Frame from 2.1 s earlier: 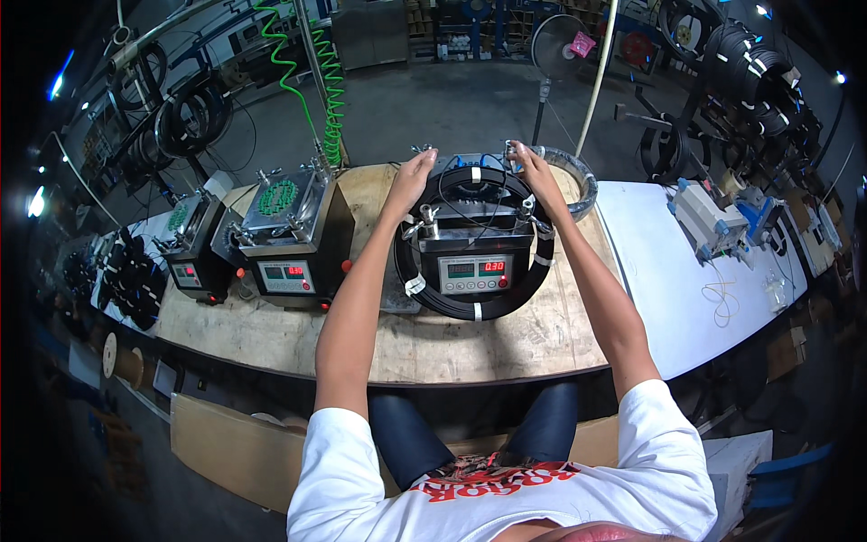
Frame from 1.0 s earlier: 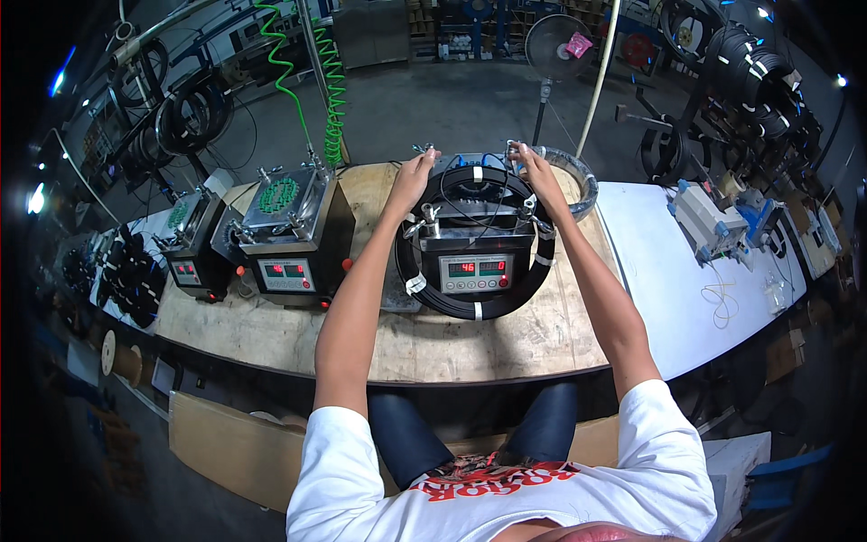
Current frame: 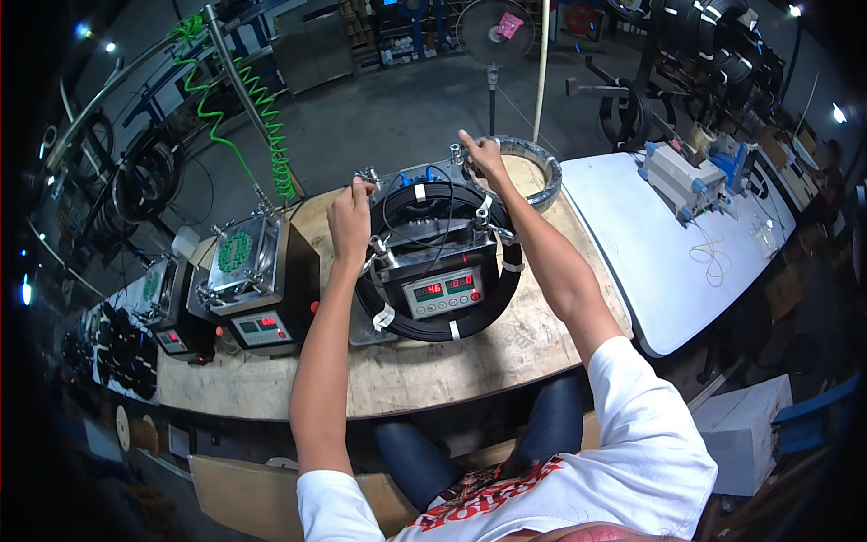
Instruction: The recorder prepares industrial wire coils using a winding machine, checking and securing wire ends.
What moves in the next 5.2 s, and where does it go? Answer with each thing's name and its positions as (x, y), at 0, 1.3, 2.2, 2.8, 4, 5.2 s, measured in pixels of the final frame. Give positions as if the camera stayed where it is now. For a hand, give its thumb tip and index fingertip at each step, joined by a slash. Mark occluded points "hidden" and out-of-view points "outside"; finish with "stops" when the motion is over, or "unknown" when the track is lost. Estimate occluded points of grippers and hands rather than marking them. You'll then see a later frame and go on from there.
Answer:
left hand: (359, 178)/(371, 191) (358, 180)/(357, 176) (360, 158)/(363, 166) (368, 137)/(396, 153) (372, 261)/(365, 243) (394, 258)/(359, 205)
right hand: (459, 133)/(468, 152) (438, 155)/(425, 132) (479, 195)/(473, 179) (481, 190)/(474, 175) (486, 191)/(479, 177) (493, 214)/(510, 217)

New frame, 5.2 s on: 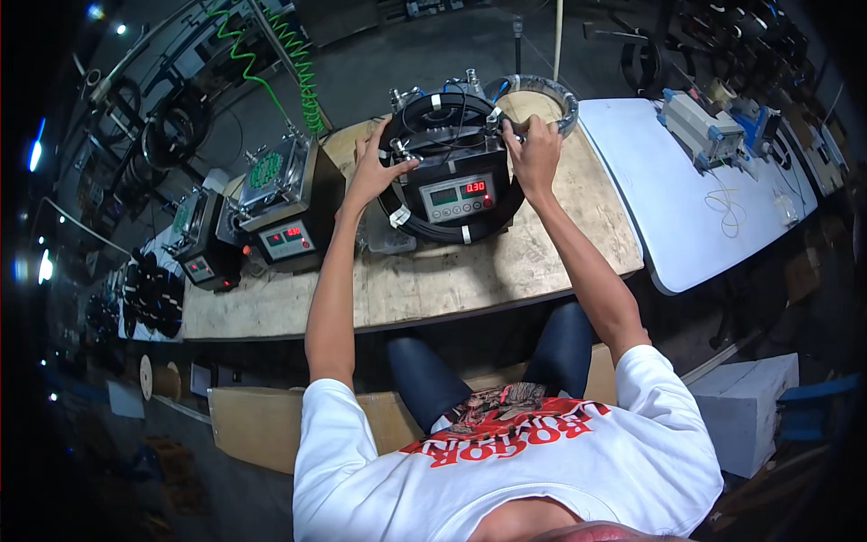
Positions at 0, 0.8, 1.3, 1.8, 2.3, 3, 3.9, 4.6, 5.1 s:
left hand: (416, 165)/(387, 119) (437, 183)/(402, 120) (421, 153)/(403, 126) (414, 157)/(402, 131) (416, 165)/(400, 128) (429, 104)/(423, 97) (395, 138)/(389, 146) (378, 194)/(376, 181) (403, 207)/(381, 183)
right hand: (508, 127)/(524, 131) (480, 156)/(496, 111) (465, 82)/(459, 66) (454, 95)/(449, 93) (455, 77)/(466, 71) (463, 81)/(473, 78) (506, 86)/(511, 95) (531, 148)/(524, 134) (526, 166)/(531, 137)

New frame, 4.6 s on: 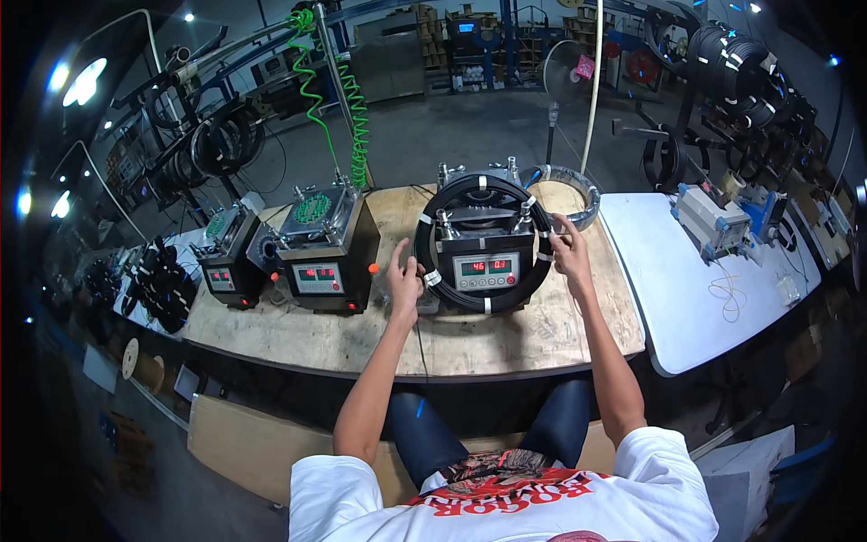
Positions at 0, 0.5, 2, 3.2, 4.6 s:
black cable coil with white tape: (484, 244) (487, 241) (489, 365) stops
square metal fixture plate: (481, 202) (481, 202) (481, 202) (465, 169) (442, 156)
left hand: (413, 255)/(413, 243) (434, 270)/(417, 245) (433, 365)/(424, 347) (448, 185)/(444, 183) (345, 161)/(347, 154)
right hand: (555, 233)/(551, 220) (548, 249)/(555, 223) (546, 362)/(553, 336) (490, 147)/(489, 155) (541, 189)/(529, 182)

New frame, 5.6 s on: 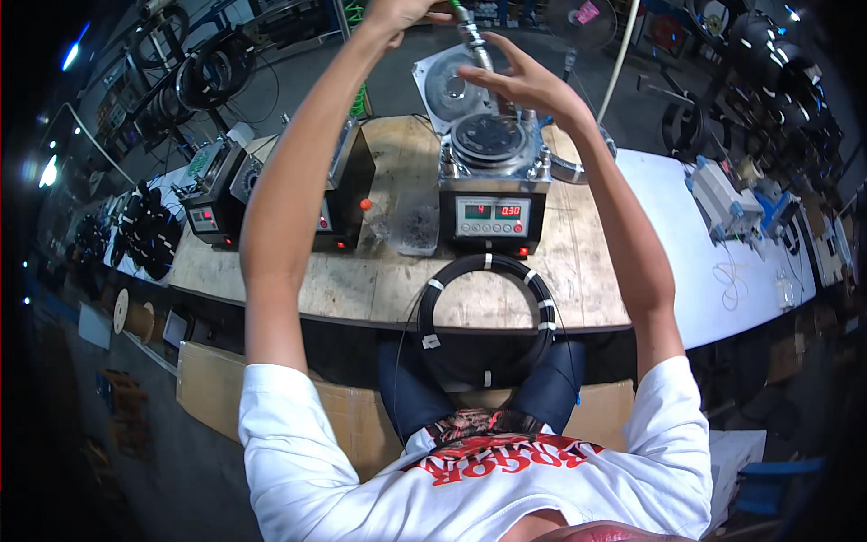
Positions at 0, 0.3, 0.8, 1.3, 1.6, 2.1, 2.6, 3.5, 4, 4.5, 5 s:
metal spray gun on green hose: (485, 62) (541, 69) (507, 88) (509, 99) (506, 98) (502, 79) (488, 54) (558, 79) (544, 93) (512, 106) (515, 102)
dark round polishing disc: (488, 135) (488, 135) (488, 135) (488, 135) (488, 135) (488, 135) (488, 135) (503, 138) (494, 124) (434, 88) (439, 93)
left hand: outside (479, 17)/(479, 3) (460, 103)/(449, 91) (460, 131)/(447, 99) (459, 133)/(442, 97) (466, 135)/(445, 93) (466, 132)/(442, 100) (488, 155)/(502, 130) (475, 125)/(492, 109) (426, 102)/(417, 68) (431, 105)/(421, 85)
right hand: (466, 73)/(484, 47) (517, 74)/(510, 59) (494, 89)/(486, 80) (510, 100)/(501, 91) (505, 98)/(495, 90) (496, 78)/(491, 73) (489, 53)/(482, 50) (543, 82)/(534, 75) (520, 90)/(511, 82) (507, 108)/(496, 98) (516, 98)/(508, 88)

